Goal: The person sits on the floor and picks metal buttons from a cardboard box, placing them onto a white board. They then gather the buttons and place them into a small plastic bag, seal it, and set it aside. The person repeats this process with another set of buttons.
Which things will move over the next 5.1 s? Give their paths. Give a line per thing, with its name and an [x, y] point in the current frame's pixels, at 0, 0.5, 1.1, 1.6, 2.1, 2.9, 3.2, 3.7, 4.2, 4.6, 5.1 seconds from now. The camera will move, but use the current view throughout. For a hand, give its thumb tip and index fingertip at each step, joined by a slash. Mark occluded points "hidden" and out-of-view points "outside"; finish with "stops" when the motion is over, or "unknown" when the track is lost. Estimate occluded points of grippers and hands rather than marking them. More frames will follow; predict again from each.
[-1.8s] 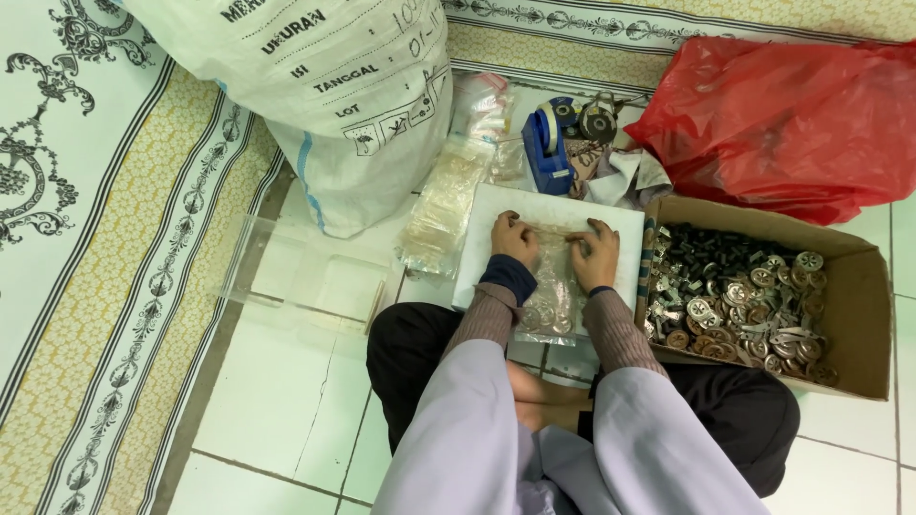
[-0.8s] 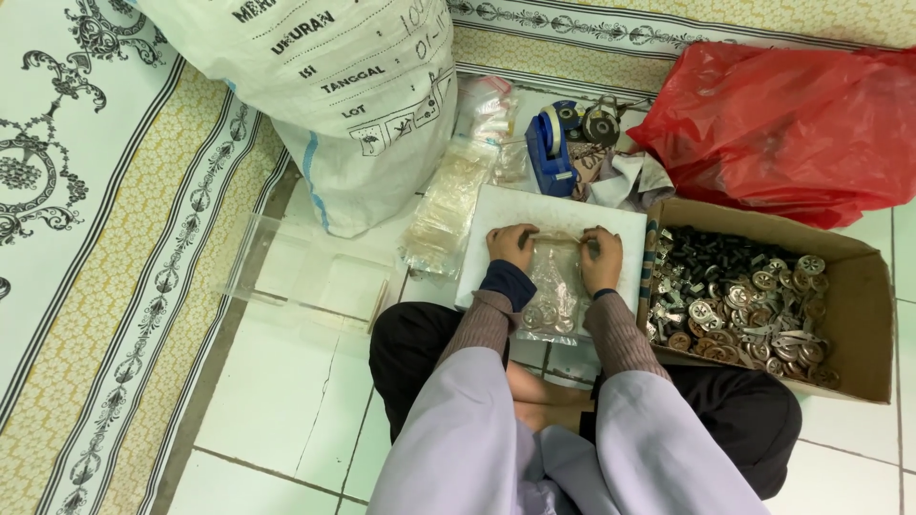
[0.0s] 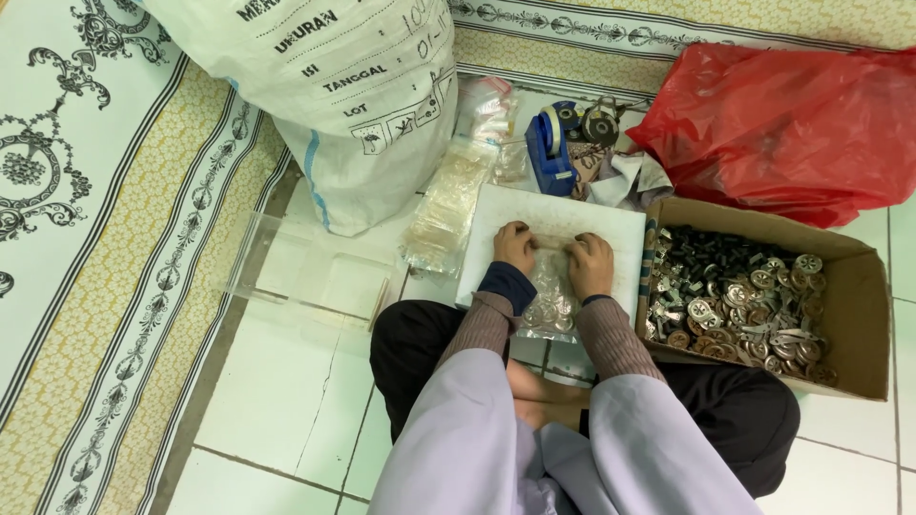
small clear plastic bag of buttons: [551, 290] [551, 290] [550, 288] [549, 289] [547, 290] [542, 291] [544, 292] [542, 292] [542, 293] [540, 291] [535, 281]
left hand: [528, 244]/[531, 245] [540, 248]/[536, 231] [531, 247]/[534, 244] [535, 254]/[534, 241] [533, 263]/[528, 255] [518, 259]/[520, 253] [526, 263]/[518, 262] [525, 266]/[520, 264] [524, 267]/[516, 268] [528, 271]/[521, 265] [547, 278]/[543, 270]
right hand: [574, 249]/[568, 249] [566, 248]/[574, 235] [574, 254]/[569, 252] [571, 254]/[574, 246] [572, 266]/[572, 262] [567, 266]/[570, 265] [570, 272]/[569, 268] [563, 269]/[568, 261] [572, 279]/[566, 275] [557, 273]/[565, 260] [551, 276]/[550, 267]

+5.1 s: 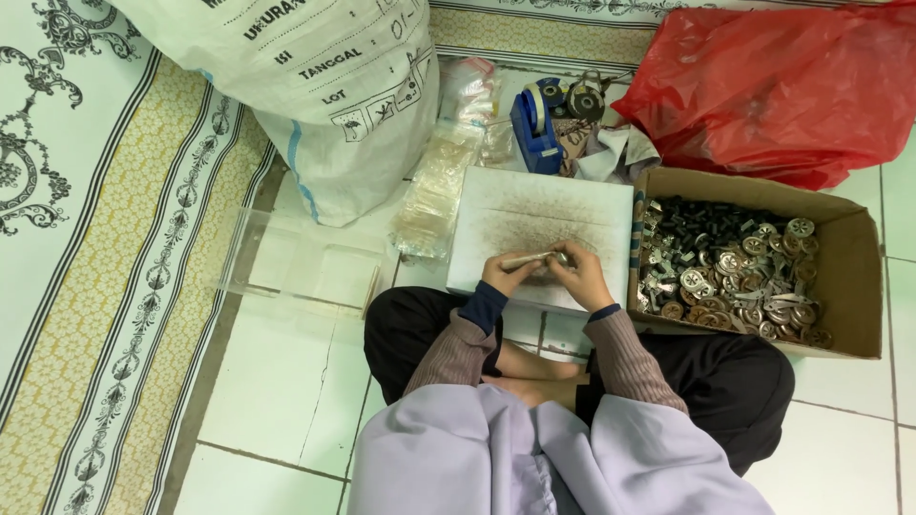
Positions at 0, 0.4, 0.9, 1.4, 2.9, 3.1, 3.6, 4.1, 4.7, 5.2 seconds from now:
small clear plastic bag of buttons: [532, 266] [517, 256] [482, 241] [481, 245] [482, 245] [481, 247] [486, 248] [529, 265] [551, 268] [564, 266]
strip of clear tape: hidden hidden hidden hidden [566, 169] [572, 167] [563, 229] [542, 248] [557, 251] hidden
left hand: [545, 263]/[540, 255] [519, 251]/[518, 242] [477, 230]/[473, 231] [474, 237]/[474, 237] [474, 238]/[474, 235] [475, 238]/[474, 237] [478, 238]/[480, 238] [529, 247]/[535, 240] [550, 261]/[556, 246] [549, 263]/[558, 247]
right hand: [549, 261]/[547, 251] [534, 241]/[529, 226] [550, 169]/[564, 158] [549, 147]/[555, 151] [568, 177]/[576, 182] [574, 165]/[578, 172] [568, 233]/[566, 231] [547, 256]/[544, 245] [558, 271]/[566, 238] [563, 274]/[610, 219]

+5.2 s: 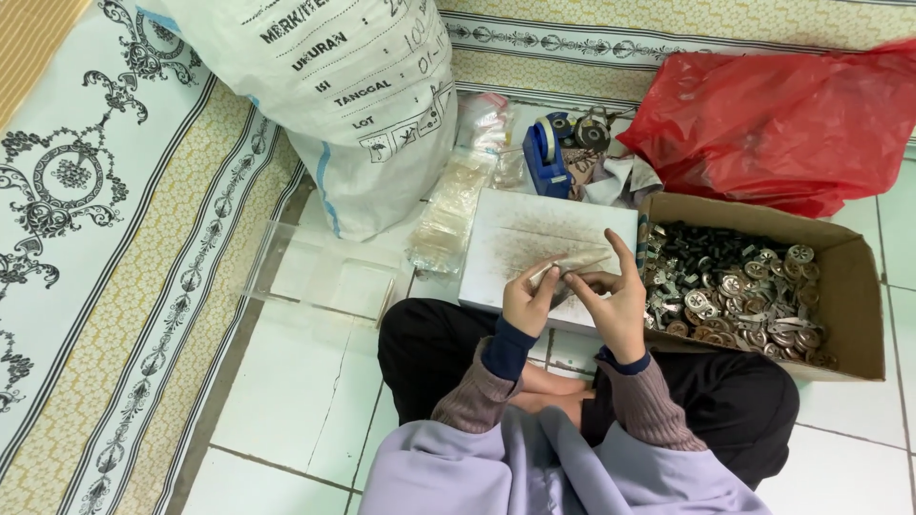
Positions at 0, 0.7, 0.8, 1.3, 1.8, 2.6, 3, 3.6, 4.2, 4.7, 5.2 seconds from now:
small clear plastic bag of buttons: [568, 270] [574, 286] [573, 290] [571, 288] [543, 297] [415, 279] [385, 288] [391, 304] [392, 302] [374, 303] [374, 303]
left hand: [555, 268]/[563, 255] [585, 296]/[576, 267] [574, 282]/[571, 285] [575, 275]/[565, 284] [552, 283]/[544, 299] [409, 285]/[408, 274] [374, 291]/[372, 289] [389, 315]/[385, 315] [388, 307]/[385, 308] [458, 256]/[454, 249] [650, 271]/[652, 257]
right hand: [567, 277]/[611, 228] [565, 297]/[575, 281] [565, 299]/[569, 283] [580, 281]/[581, 273] [557, 285]/[554, 268] [421, 269]/[417, 262] [380, 264]/[375, 267] [392, 288]/[386, 291] [388, 282]/[382, 279] [468, 237]/[460, 230] [691, 249]/[688, 241]

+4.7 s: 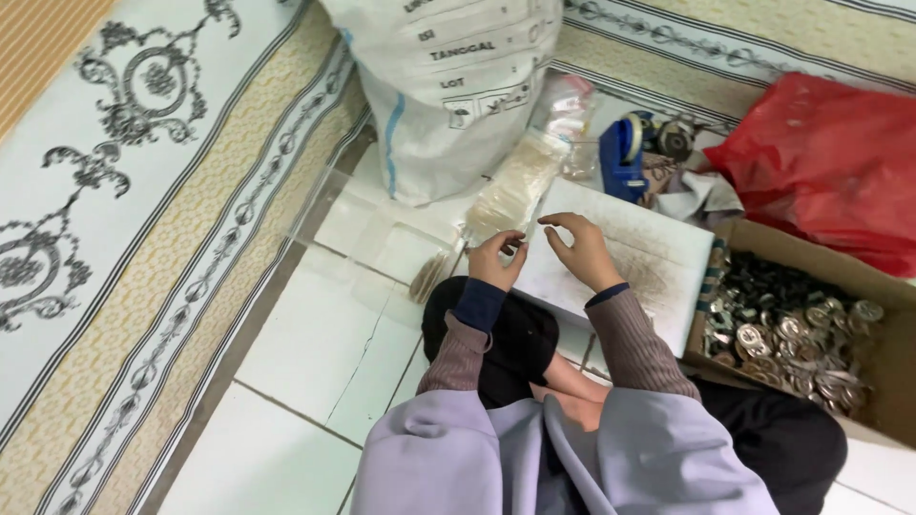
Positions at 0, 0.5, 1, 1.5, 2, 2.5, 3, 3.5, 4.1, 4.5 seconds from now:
round metal button: hidden hidden hidden [722, 320] [733, 321] [607, 291] [590, 281] stops
left hand: [527, 245]/[523, 237] [719, 299]/[723, 285] [738, 329]/[736, 308] [726, 323]/[728, 311] [749, 314]/[752, 309] [618, 285]/[615, 279] [602, 273]/[598, 265] [749, 340]/[756, 322] [731, 348]/[732, 334] [737, 347]/[733, 332]
right hand: [547, 229]/[539, 220] [779, 288]/[776, 279] [750, 329]/[760, 322] [736, 331]/[745, 320] [761, 324]/[771, 315] [629, 292]/[633, 287] [611, 285]/[614, 279] [763, 324]/[767, 321] [731, 355]/[741, 341] [735, 354]/[740, 338]

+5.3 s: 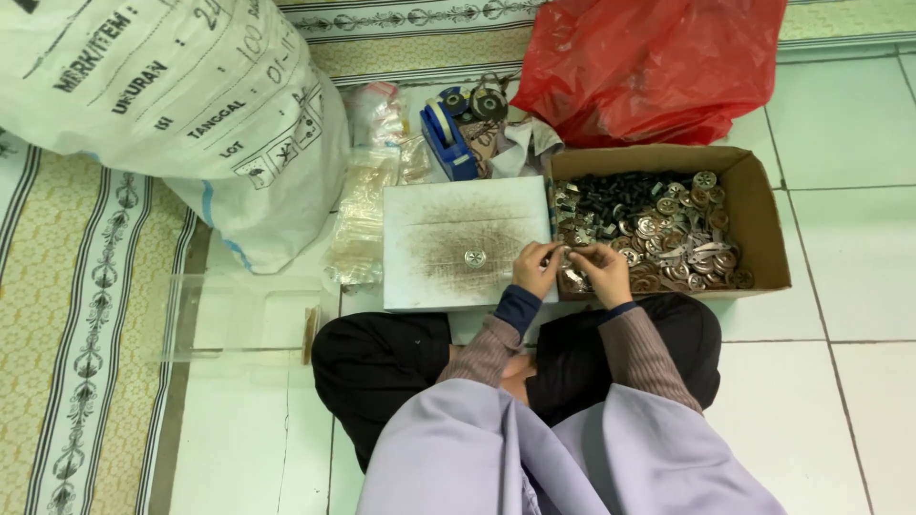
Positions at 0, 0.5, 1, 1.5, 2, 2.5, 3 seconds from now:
round metal button: [567, 253] [494, 265] [492, 267] [492, 267] [492, 267] [492, 267] hidden
round metal button: hidden hidden hidden hidden [609, 251] [582, 243] [484, 259]
left hand: [564, 247]/[562, 243] [486, 265]/[479, 256] [541, 244]/[536, 231] [605, 267]/[602, 253] [605, 261]/[601, 253] [575, 250]/[581, 245] [476, 265]/[485, 259]
right hand: [567, 255]/[573, 250] [497, 266]/[499, 253] [580, 225]/[581, 215] [613, 262]/[614, 252] [611, 259]/[611, 250] [590, 244]/[580, 237] [494, 259]/[480, 253]

